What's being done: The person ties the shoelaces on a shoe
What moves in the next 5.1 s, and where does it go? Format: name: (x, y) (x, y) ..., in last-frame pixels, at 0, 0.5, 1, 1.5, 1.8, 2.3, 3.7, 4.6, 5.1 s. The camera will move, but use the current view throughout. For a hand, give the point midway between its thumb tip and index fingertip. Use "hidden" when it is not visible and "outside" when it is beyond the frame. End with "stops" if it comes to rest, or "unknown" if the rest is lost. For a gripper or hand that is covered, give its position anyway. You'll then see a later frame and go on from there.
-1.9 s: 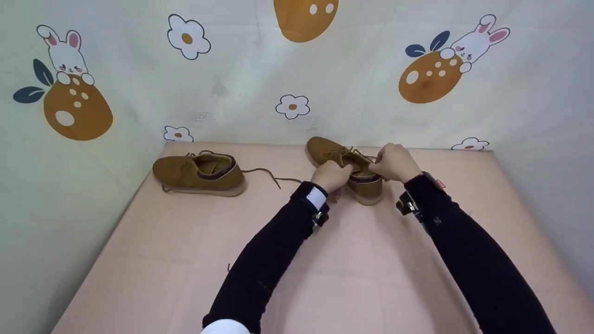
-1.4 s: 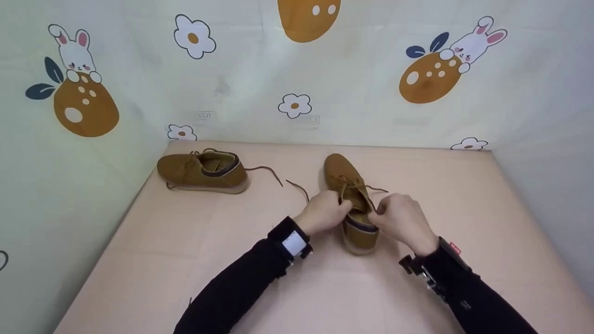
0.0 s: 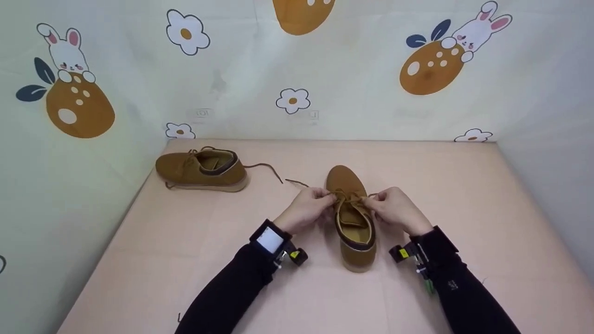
left hand: (333, 204) (331, 193) (307, 177) (290, 175) (290, 174) (282, 163) (313, 163) (317, 166) (336, 190)
right hand: (365, 211) (368, 213) (396, 180) (434, 166) (431, 167) (428, 168) (417, 176) (359, 183) (367, 201)

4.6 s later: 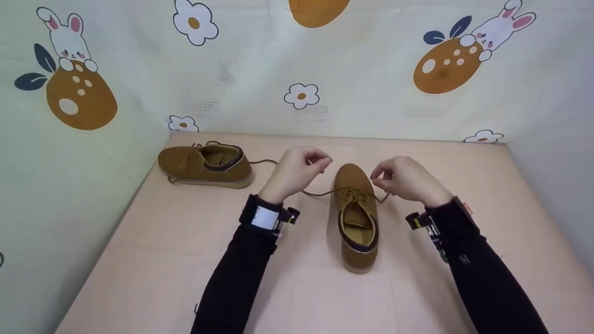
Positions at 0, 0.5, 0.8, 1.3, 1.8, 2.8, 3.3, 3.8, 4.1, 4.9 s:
left hand: (327, 165) (344, 189) (341, 188) (331, 188) (338, 195) stops
right hand: (369, 183) (376, 201) (398, 191) (439, 178) (437, 185) (359, 201) (361, 200) (352, 206) (362, 193) (420, 190)

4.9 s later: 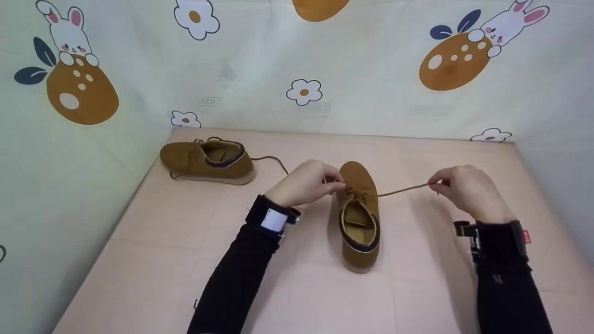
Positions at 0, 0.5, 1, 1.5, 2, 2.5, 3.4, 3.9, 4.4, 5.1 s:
left hand: (340, 191) (340, 196) (336, 197) (338, 198) (328, 203) (315, 206) (347, 159) (343, 161) (344, 196) (339, 193)
right hand: (423, 189) (368, 204) (409, 197) (374, 205) (396, 199) (405, 208) (403, 205) (401, 207) (406, 209) (413, 210)

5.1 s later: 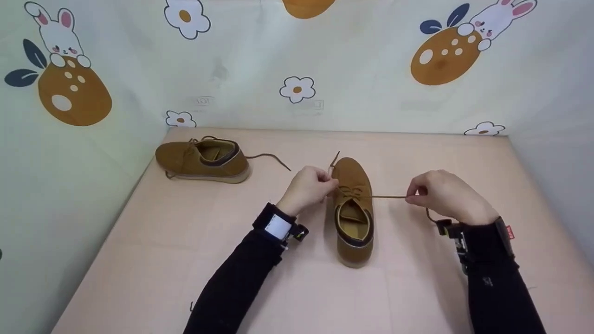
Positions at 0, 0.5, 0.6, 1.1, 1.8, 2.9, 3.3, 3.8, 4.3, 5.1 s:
brown shoelace: (352, 193) (351, 192) (351, 192) (345, 186) (341, 184) (342, 187) (343, 191) stops
left hand: (333, 189) (332, 191) (332, 190) (332, 192) (324, 177) (316, 196) (322, 233) (322, 232) (313, 191) (337, 215)
right hand: (406, 204) (408, 178) (401, 165) (323, 154) (341, 192) (344, 193) (347, 191) stops

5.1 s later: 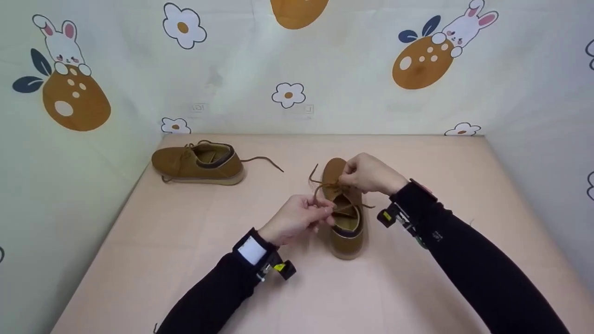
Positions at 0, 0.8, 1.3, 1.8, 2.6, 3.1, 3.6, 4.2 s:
left hand: (329, 209) (328, 195) (331, 187) (332, 194) (335, 180) (331, 185) stops
right hand: (340, 187) (342, 188) (341, 186) (339, 185) (340, 184) (341, 197) (347, 201) (363, 183)

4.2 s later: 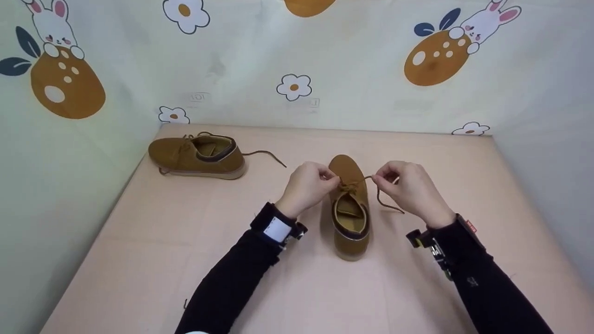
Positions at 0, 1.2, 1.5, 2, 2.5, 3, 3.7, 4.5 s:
left hand: (334, 184) (337, 181) (337, 182) (344, 195) (346, 182) (339, 186) (338, 193) (328, 190)
right hand: (371, 183) (343, 189) (346, 189) (347, 189) (347, 186) (344, 186) (344, 188) (361, 194)

